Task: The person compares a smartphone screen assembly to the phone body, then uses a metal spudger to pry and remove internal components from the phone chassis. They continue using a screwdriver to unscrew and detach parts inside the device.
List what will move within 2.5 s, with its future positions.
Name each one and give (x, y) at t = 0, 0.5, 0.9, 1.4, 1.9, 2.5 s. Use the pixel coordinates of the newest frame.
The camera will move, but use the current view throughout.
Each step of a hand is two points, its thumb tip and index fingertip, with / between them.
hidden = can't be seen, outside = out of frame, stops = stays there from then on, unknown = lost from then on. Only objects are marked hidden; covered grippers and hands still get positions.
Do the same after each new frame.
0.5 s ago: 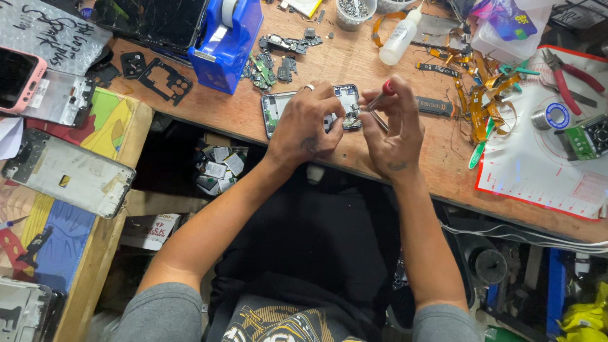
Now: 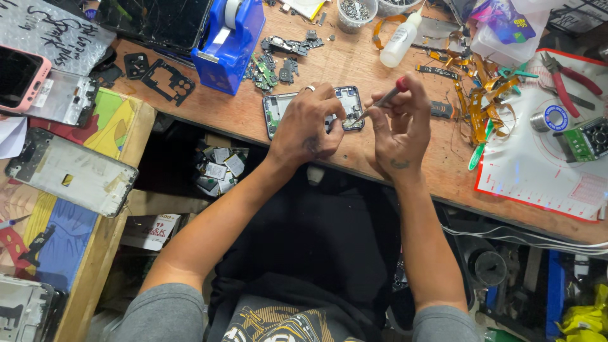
right hand: (371, 111)/(409, 77) (371, 105)/(389, 72) (368, 104)/(379, 81) (367, 103)/(372, 87) stops

